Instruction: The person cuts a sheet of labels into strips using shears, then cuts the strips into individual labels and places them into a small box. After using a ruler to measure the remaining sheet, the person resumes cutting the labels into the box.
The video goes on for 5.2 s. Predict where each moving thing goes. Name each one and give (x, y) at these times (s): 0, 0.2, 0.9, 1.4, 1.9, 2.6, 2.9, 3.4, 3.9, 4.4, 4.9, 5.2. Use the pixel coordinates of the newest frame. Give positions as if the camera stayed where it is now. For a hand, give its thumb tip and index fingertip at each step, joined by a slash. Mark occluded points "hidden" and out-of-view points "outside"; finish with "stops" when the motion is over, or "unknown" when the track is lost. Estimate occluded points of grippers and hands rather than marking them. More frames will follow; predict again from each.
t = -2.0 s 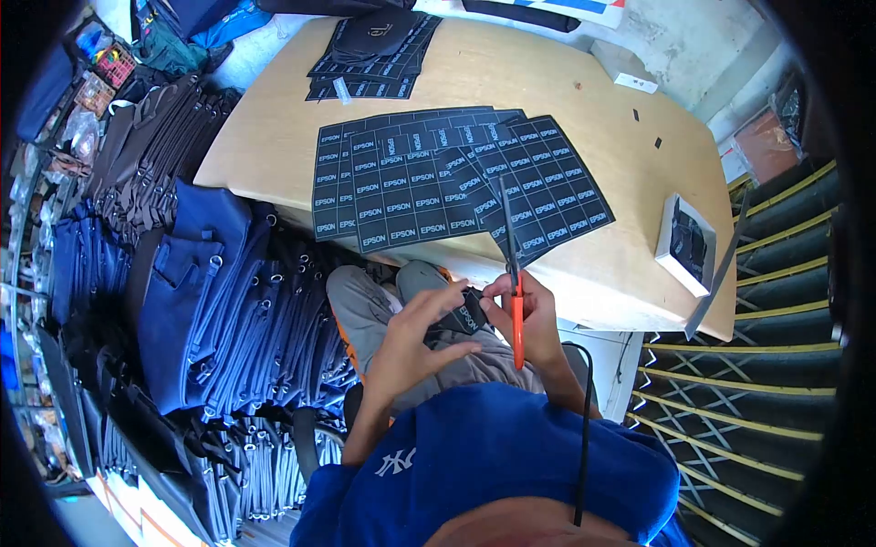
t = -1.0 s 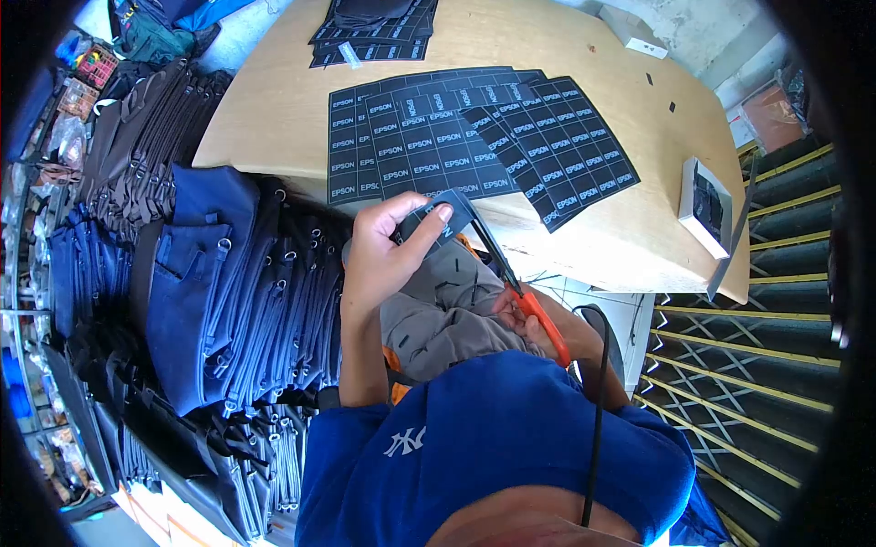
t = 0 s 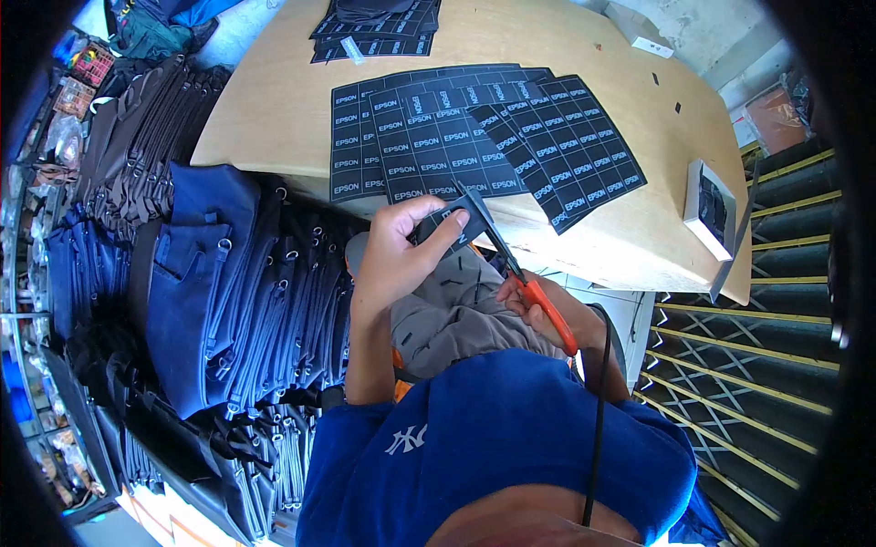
orange-handled shears: (517, 273) (518, 274) (536, 257) (590, 243) (613, 241) (607, 232) (606, 236) (607, 238) (610, 240) (611, 244) (660, 218) (680, 187)
strip of black EPSON labels: (449, 226) (450, 226) (462, 204) (467, 158) (454, 124) (421, 142) (452, 136) (473, 103) (432, 87) (465, 103) stops
left hand: (464, 216)/(462, 226) (465, 220)/(462, 225) (476, 194)/(472, 199) (485, 90)/(469, 72) (459, 81)/(440, 59) (424, 197)/(386, 172) (459, 152)/(440, 120) (470, 138)/(476, 125) (427, 117)/(439, 117) (518, 111)/(504, 83) (543, 127)/(526, 90) (563, 141)/(546, 102)
right hand: (534, 308)/(505, 299) (534, 300)/(503, 301) (531, 272)/(531, 304) (585, 268)/(555, 276) (612, 266)/(570, 273) (579, 255)/(574, 261) (579, 261)/(577, 261) (583, 269)/(582, 260) (584, 270)/(585, 263) (586, 271)/(597, 267) (618, 238)/(637, 234) (645, 197)/(663, 202)

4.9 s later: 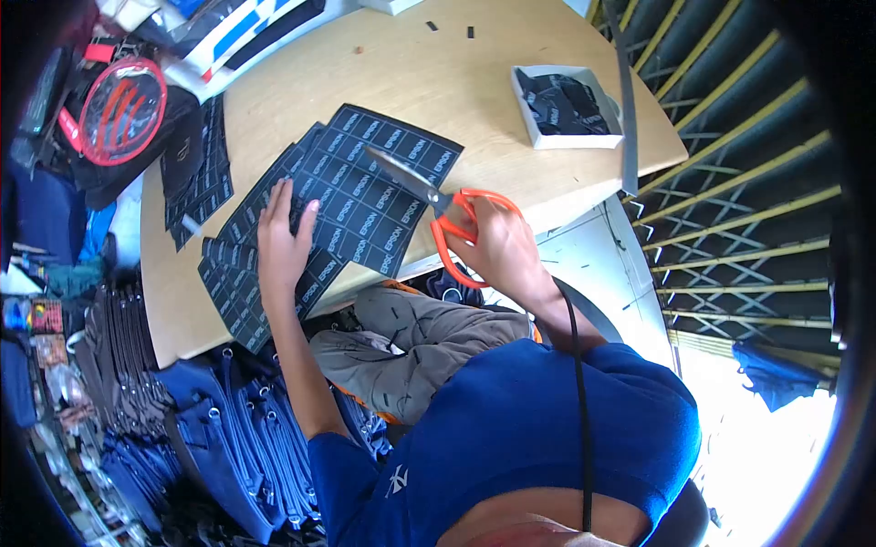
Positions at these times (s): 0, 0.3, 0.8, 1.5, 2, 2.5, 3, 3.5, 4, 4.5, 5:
orange-handled shears: (445, 206) (460, 144) (460, 106) (424, 118) stops
black EPSON label sheet: (376, 187) (376, 187) (382, 217) (357, 229) (374, 178) (402, 201) (389, 195) (382, 194) (410, 179) (386, 214) (368, 235)
black EPSON label sheet: hidden hidden (413, 165) (302, 170) (313, 95) (347, 151) (367, 111) (315, 115) (295, 208) (312, 155) (288, 165)
left hand: (314, 203)/(288, 181) (350, 190)/(319, 165) (341, 227)/(324, 197) (336, 227)/(300, 216) (315, 213)/(307, 195) (353, 217)/(331, 193) (363, 207)/(346, 198) (352, 216)/(335, 207) (296, 199)/(297, 188) (302, 214)/(334, 203) (271, 230)/(310, 194)
right hand: (449, 238)/(470, 215) (459, 170)/(485, 155) (463, 125)/(488, 112) (378, 196)/(388, 176) (412, 169)/(416, 152) (444, 175)/(452, 163) (445, 184)/(451, 165) (431, 179)/(448, 159) (455, 152)/(458, 149) (414, 173)/(430, 161) (393, 193)/(398, 185)

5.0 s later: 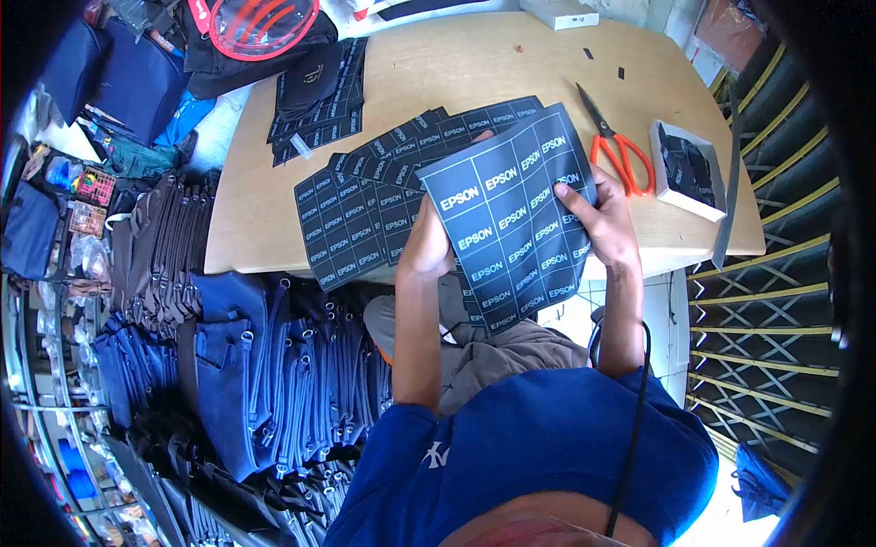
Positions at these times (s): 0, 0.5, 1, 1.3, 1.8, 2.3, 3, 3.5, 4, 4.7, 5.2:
black EPSON label sheet: (513, 216) (504, 211) (476, 209) (473, 215) (473, 227) (472, 234) (468, 237) (469, 230) (473, 227) (472, 237) (472, 238)
left hand: (438, 172)/(478, 157) (439, 184)/(452, 178) (409, 187)/(419, 182) (402, 194)/(410, 185) (397, 206)/(411, 201) (392, 211)/(413, 216) (378, 221)/(401, 209) (374, 221)/(397, 206) (381, 210)/(395, 213) (384, 216)/(395, 215) (376, 215)/(386, 200)
right hand: (555, 187)/(556, 183) (569, 180)/(588, 161) (560, 175)/(564, 145) (556, 181)/(565, 145) (550, 190)/(562, 156) (561, 177)/(553, 168) (553, 186)/(549, 182) (561, 182)/(563, 189) (564, 184)/(557, 177) (563, 190)/(553, 175) (560, 180)/(568, 201)

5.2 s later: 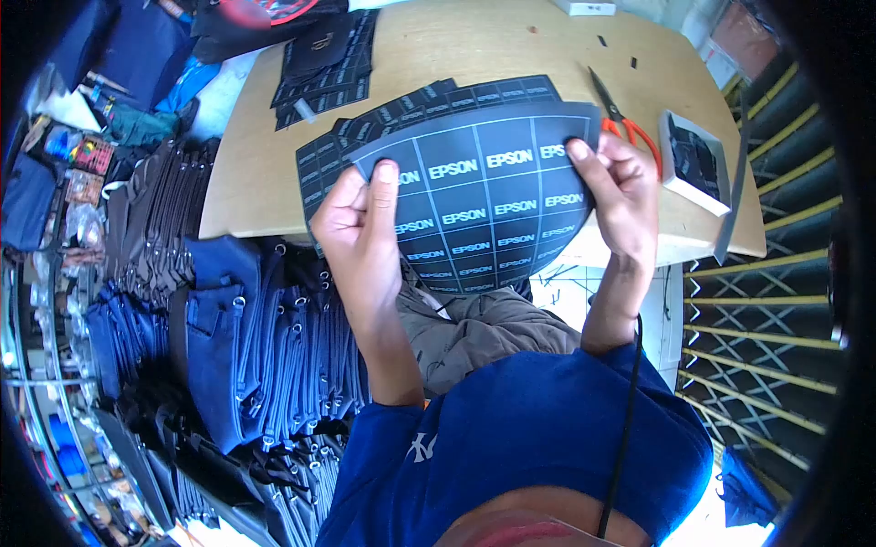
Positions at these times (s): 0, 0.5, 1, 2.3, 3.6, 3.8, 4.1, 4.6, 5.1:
orange-handled shears: (617, 119) (617, 119) (617, 119) (617, 119) (617, 119) (617, 119) (617, 119) (614, 123) (628, 142)
black EPSON label sheet: (479, 198) (488, 207) (489, 193) (515, 162) (505, 154) (491, 154) (480, 164) (486, 169) (490, 178)
left hand: (381, 168)/(393, 154) (396, 156)/(411, 154) (396, 154)/(410, 144) (453, 210)/(456, 188) (461, 208)/(458, 193) (448, 207)/(445, 191) (435, 207)/(430, 193) (449, 215)/(441, 195) (469, 238)/(462, 217)
right hand: (571, 148)/(579, 170) (577, 141)/(568, 152) (572, 133)/(568, 150) (590, 117)/(581, 109) (555, 89)/(564, 97) (535, 88)/(548, 98) (572, 119)/(591, 112) (612, 146)/(633, 140) (615, 179)/(632, 187)

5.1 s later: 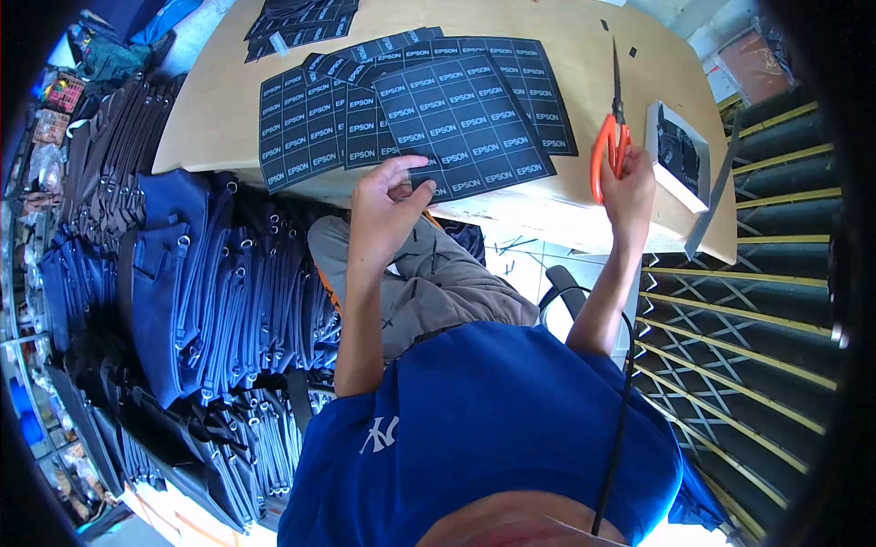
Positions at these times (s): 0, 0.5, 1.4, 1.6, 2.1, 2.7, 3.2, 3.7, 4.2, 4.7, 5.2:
orange-handled shears: (617, 116) (489, 99) (488, 110) (488, 111) (493, 107) (493, 109) (496, 112) (495, 110) (501, 107) (543, 213) (528, 287)
small white box of labels: (679, 155) (679, 155) (679, 155) (679, 155) (684, 159) outside (400, 37) (408, 60) stops
black EPSON label sheet: (463, 126) (482, 145) (491, 161) (494, 150) stops
left hand: (431, 184)/(427, 161) (454, 197)/(455, 173) (443, 213)/(439, 190) (429, 207)/(420, 191) (666, 184)/(674, 180) outside (368, 63)/(370, 53) (391, 101)/(383, 74) (453, 204)/(458, 196) (460, 207)/(460, 206) (459, 211)/(456, 212)
right hand: (597, 150)/(613, 163) (520, 122)/(521, 103) (522, 130)/(524, 116) (520, 130)/(524, 113) (525, 135)/(527, 115) (523, 127)/(523, 106) (525, 130)/(526, 111) (525, 131)/(526, 112) (523, 130)/(525, 107) (517, 239)/(530, 236) (514, 330)/(510, 308)

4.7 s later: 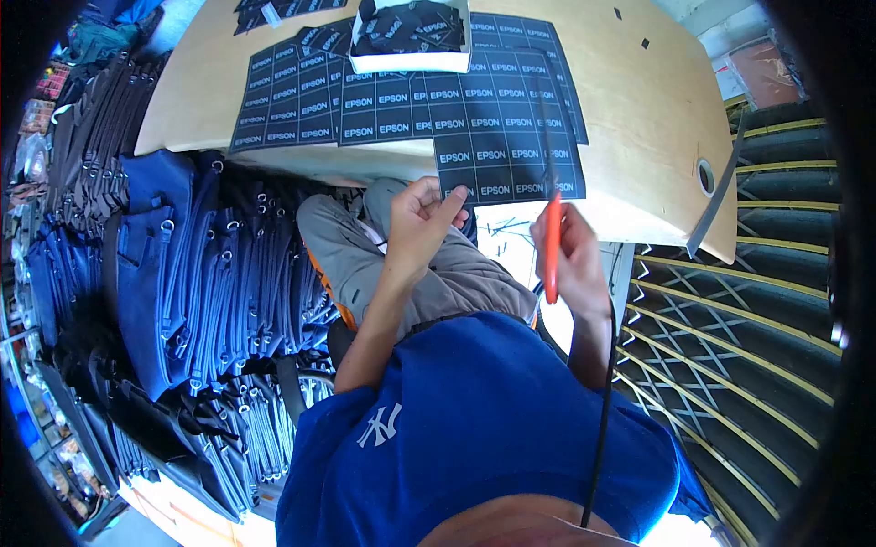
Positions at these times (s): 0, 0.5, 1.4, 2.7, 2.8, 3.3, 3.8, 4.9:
orange-handled shears: (553, 202) (532, 278) (616, 116) (610, 102) stops
long metal ruler: (725, 185) (725, 185) (725, 185) (725, 185) (730, 177) (724, 186) (729, 182) (564, 68)
black EPSON label sheet: (502, 131) (503, 132) (513, 129) (549, 149) (550, 149) (563, 156) (549, 151) (539, 158)
left hand: (464, 192)/(464, 190) (463, 196)/(459, 196) (463, 192)/(462, 193) (493, 206)/(486, 214) (493, 204)/(487, 209) (497, 204)/(487, 212) (496, 209)/(489, 214) (494, 215)/(490, 220)
right hand: (525, 230)/(538, 226) (517, 323)/(513, 299) (602, 134)/(625, 143) (681, 163)/(707, 178) (688, 178)/(711, 194) (707, 202)/(715, 208) (722, 188)/(710, 194) (566, 83)/(553, 104)

